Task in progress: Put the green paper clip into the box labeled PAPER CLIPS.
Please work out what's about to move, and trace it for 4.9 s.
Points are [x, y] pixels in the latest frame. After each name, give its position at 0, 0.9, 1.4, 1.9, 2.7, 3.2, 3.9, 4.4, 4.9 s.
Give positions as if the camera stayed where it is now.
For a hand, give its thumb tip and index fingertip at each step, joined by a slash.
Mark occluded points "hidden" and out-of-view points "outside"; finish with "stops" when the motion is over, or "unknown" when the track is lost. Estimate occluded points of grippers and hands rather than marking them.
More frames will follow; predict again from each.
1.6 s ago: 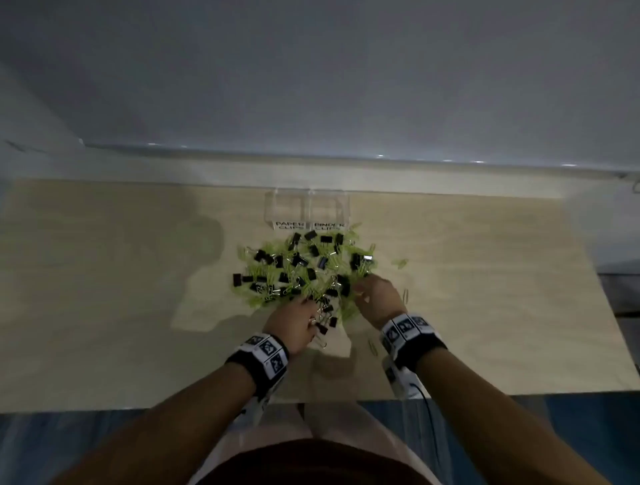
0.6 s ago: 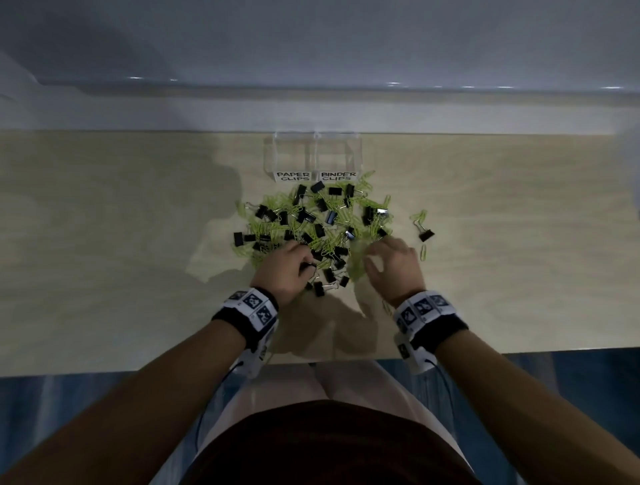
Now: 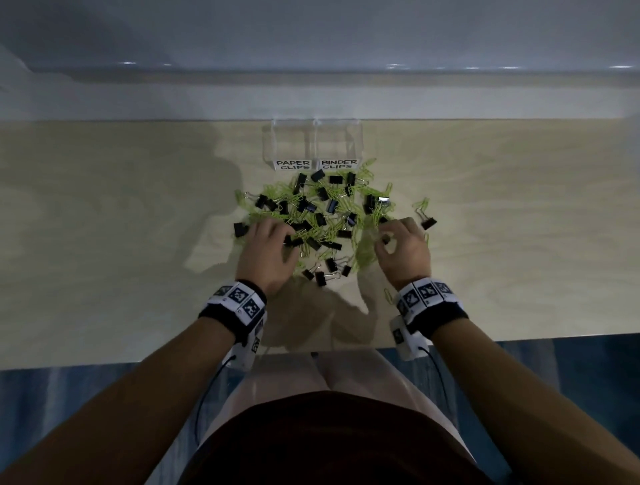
black binder clip: [346, 270] [346, 271] [385, 258] hidden hidden hidden [404, 254] stops
bunch of green paper clips: hidden hidden hidden [298, 260] [286, 215] [297, 147] stops
left hand: [297, 246]/[291, 235] [314, 275]/[310, 264] [278, 262]/[276, 252] [301, 263]/[300, 244] [290, 217]/[289, 216] [300, 147]/[297, 138] [317, 254]/[305, 239] [282, 251]/[296, 231] [296, 270]/[277, 239]
right hand: [380, 240]/[379, 233] [355, 274]/[358, 265] [382, 262]/[382, 253] [367, 257]/[359, 241] [347, 191]/[343, 192] [343, 164]/[337, 165] [339, 259]/[341, 240] [350, 256]/[343, 243] [365, 265]/[363, 249]

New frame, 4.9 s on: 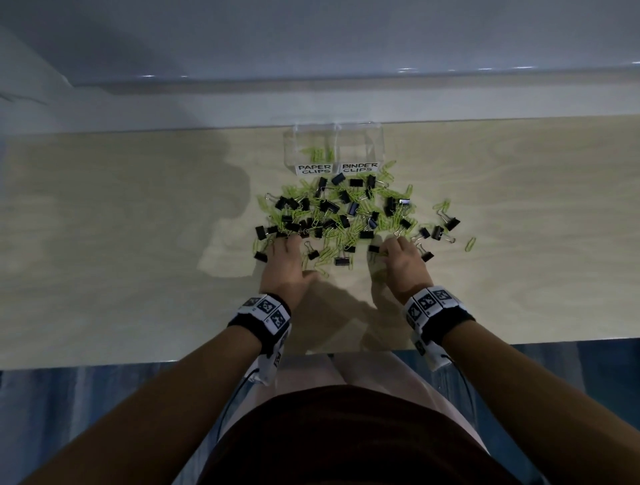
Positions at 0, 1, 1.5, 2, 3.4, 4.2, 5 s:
left hand: [319, 272]/[299, 241] [285, 263]/[290, 258] [287, 263]/[288, 242] [291, 254]/[296, 251] [319, 251]/[320, 245] [334, 228]/[347, 217] [330, 221]/[334, 212]
right hand: [386, 267]/[385, 251] [327, 145]/[321, 135] [331, 261]/[322, 245] [343, 256]/[330, 243] [340, 263]/[342, 258] [381, 237]/[369, 230] [401, 241]/[391, 226]

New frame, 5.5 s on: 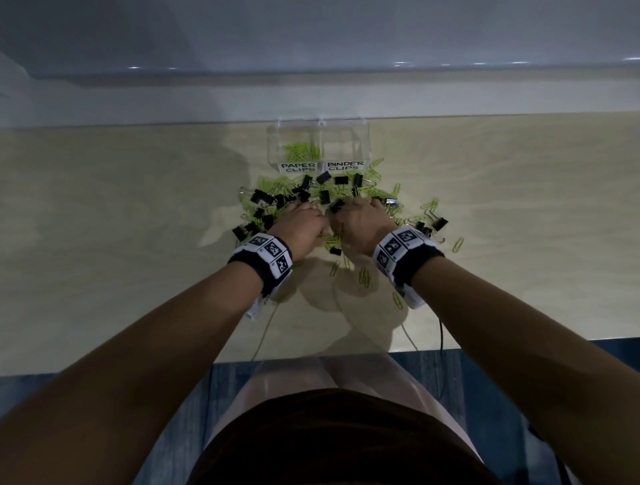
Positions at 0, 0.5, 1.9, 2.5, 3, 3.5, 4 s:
bunch of green paper clips: hidden hidden [333, 249] [302, 136] hidden hidden hidden
left hand: [326, 238]/[326, 228] [319, 216]/[317, 214] [314, 248]/[310, 237] [287, 133]/[284, 131] [387, 210]/[394, 193] [356, 227]/[357, 189] [379, 215]/[378, 197]
right hand: [347, 237]/[339, 229] [344, 198]/[344, 196] [336, 253]/[336, 244] [312, 143]/[306, 134] [439, 210]/[438, 201] [415, 211]/[408, 196] [406, 196]/[410, 194]

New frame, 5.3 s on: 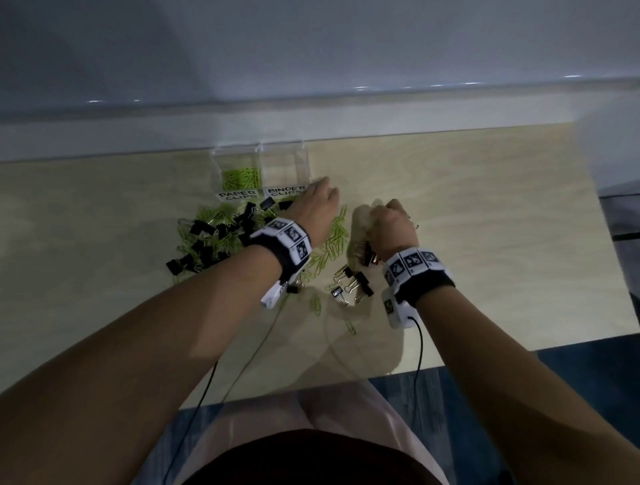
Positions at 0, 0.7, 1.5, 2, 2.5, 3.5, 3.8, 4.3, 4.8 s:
bunch of green paper clips: hidden [330, 243] [241, 154] hidden hidden hidden hidden hidden hidden
bunch of green paper clips: hidden hidden hidden hidden [314, 242] [252, 156] hidden hidden hidden
black binder clip: hidden hidden hidden hidden hidden hidden [305, 213] [328, 219] [384, 221]
left hand: [321, 215]/[335, 189] [318, 250]/[320, 240] [221, 160]/[222, 156] [300, 250]/[295, 242] [298, 247]/[300, 238] [229, 157]/[227, 151] [274, 221]/[295, 206] [276, 228]/[289, 214] [208, 228]/[205, 214]
right hand: [380, 227]/[374, 221] [333, 255]/[327, 238] [244, 164]/[243, 159] [333, 240]/[336, 230] [320, 253]/[315, 250] [261, 159]/[255, 152] [326, 215]/[304, 208] [333, 225]/[328, 215] [373, 223]/[383, 217]

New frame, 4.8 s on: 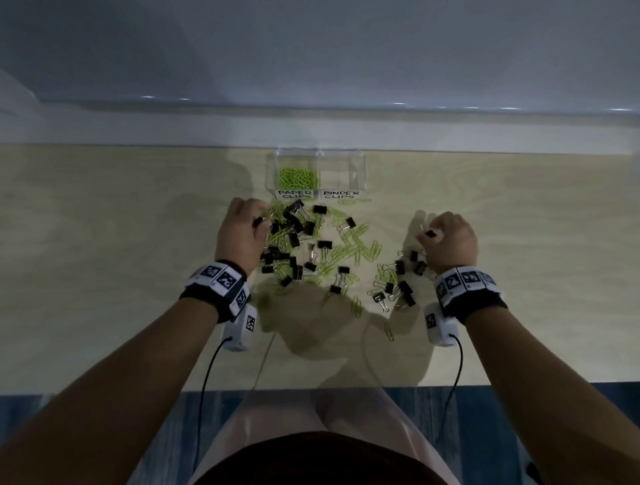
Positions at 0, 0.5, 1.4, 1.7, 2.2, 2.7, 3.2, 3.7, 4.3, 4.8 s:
black binder clip: [343, 270] [343, 270] [343, 270] [342, 274] [357, 273] [450, 256] [445, 256] hidden hidden hidden
black binder clip: [324, 244] [324, 244] [324, 244] [324, 244] [324, 244] [327, 245] [347, 225] [457, 183] stops
left hand: [266, 222]/[266, 208] [312, 230]/[316, 219] [310, 221]/[337, 200] [310, 222]/[316, 214] [276, 238]/[273, 233] [330, 247]/[326, 237] [350, 231]/[350, 226] [419, 259]/[424, 252] [369, 249]/[379, 247] [414, 252]/[409, 241]
right hand: [421, 234]/[431, 230] [357, 228]/[342, 218] [419, 246]/[411, 239] [349, 278]/[333, 266] [357, 277]/[356, 271] [451, 262]/[456, 255] [462, 259]/[450, 255] [452, 301]/[449, 286] [446, 272]/[444, 268] [451, 280]/[450, 264]

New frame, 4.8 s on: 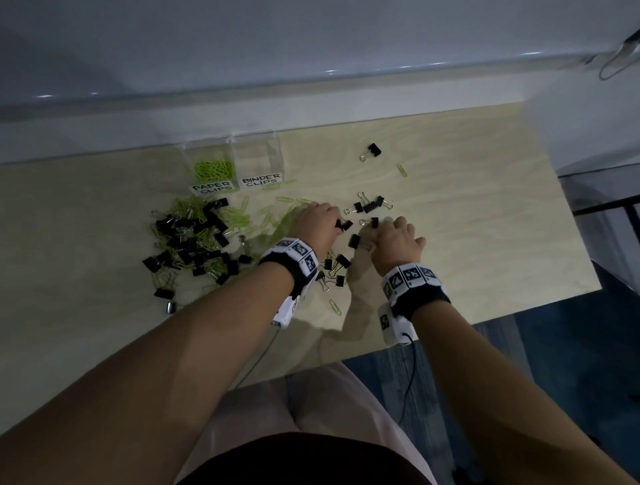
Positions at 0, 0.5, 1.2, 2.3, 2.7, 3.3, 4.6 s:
green paper clip: [402, 170] [402, 170] [402, 170] [402, 170] [402, 170] [388, 158] hidden
left hand: [344, 225]/[339, 215] [312, 260]/[314, 251] [333, 224]/[335, 209] [351, 245]/[357, 240] [324, 292]/[341, 274] [319, 223]/[327, 189] [279, 253]/[281, 234]
right hand: [385, 244]/[383, 229] [339, 270]/[338, 264] [374, 250]/[376, 244] [328, 293]/[340, 279] [407, 247]/[408, 247] [385, 174]/[385, 173] [295, 257]/[289, 234]

